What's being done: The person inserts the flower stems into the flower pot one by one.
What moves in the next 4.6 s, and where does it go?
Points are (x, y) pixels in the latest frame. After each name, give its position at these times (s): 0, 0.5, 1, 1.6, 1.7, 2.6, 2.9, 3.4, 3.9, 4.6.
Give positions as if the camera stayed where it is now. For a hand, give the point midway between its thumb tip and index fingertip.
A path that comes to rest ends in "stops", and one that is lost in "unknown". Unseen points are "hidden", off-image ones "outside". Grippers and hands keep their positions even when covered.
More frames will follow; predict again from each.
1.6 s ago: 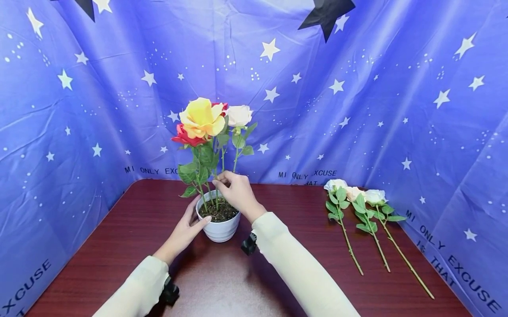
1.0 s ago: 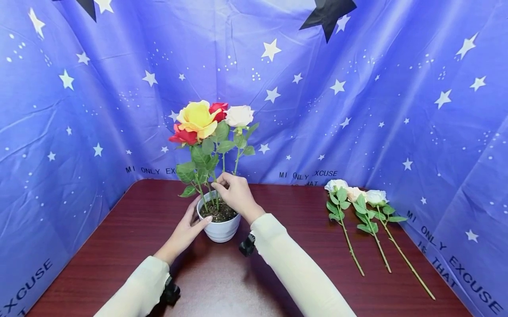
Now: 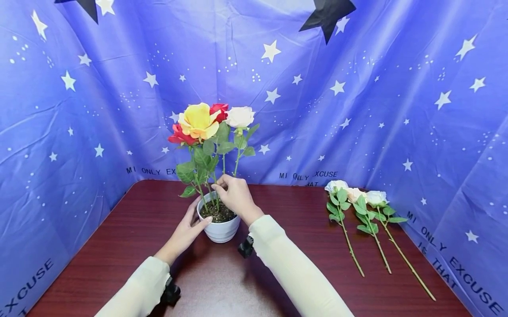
right hand: (217, 187) (220, 186) (221, 185) (225, 186) (227, 187) (273, 194) (293, 195) (324, 203) (349, 219) (346, 233)

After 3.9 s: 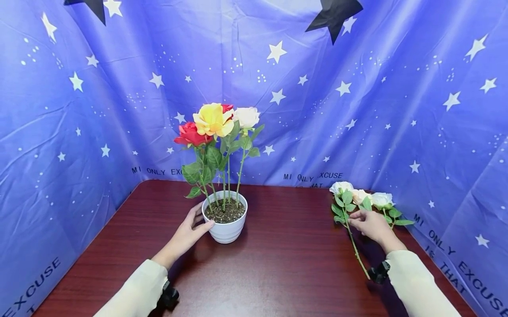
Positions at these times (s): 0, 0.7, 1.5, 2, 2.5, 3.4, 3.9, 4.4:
large white rose: (347, 224) (346, 225) (340, 213) (332, 190) (314, 169) (266, 147) (241, 150) (227, 154)
right hand: (354, 221) (352, 235) (342, 218) (331, 202) (312, 191) (256, 176) (231, 178) (220, 182)

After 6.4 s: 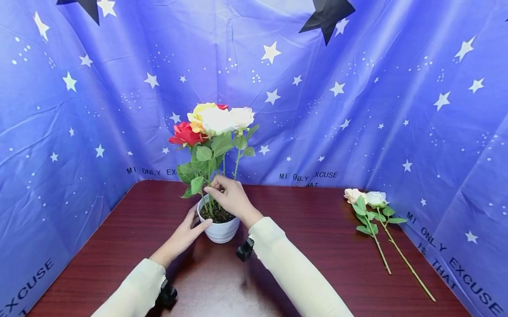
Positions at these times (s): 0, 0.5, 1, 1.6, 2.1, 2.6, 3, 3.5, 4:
right hand: (211, 191) (211, 191) (208, 193) (209, 191) (209, 192) (217, 192) (231, 193) (249, 195) (283, 198)

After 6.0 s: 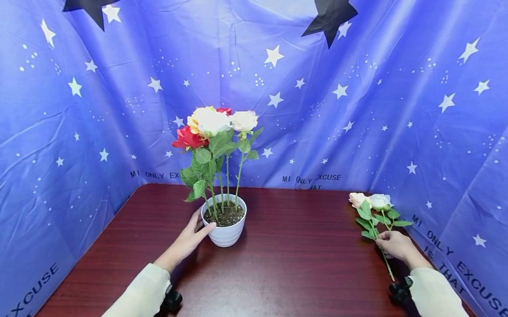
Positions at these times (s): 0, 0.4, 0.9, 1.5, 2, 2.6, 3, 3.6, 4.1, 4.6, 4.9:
peach rose: (375, 232) (370, 219) (353, 199) (324, 181) (300, 171) (277, 161) (258, 160) (240, 163) (236, 167) (240, 168) (245, 169)
right hand: (383, 243) (373, 230) (356, 212) (325, 200) (298, 193) (274, 185) (256, 183) (242, 185) (239, 189) (242, 193) (244, 193)

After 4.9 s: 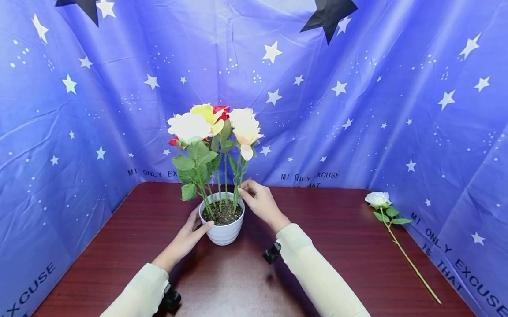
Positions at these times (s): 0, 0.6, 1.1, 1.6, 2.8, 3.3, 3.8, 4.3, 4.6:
peach rose: (242, 167) (229, 169) stops
right hand: (242, 192) (234, 194) (233, 197) (232, 200) (231, 201) (230, 200) (232, 200) (241, 199) (248, 200)

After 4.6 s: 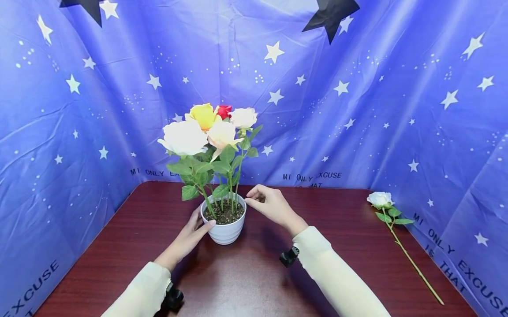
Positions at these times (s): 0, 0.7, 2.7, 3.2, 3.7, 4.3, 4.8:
long-stemmed bluish-white rose: (399, 243) (399, 243) hidden hidden (389, 242) (376, 230) (358, 201)
right hand: (250, 200) (265, 205) unknown

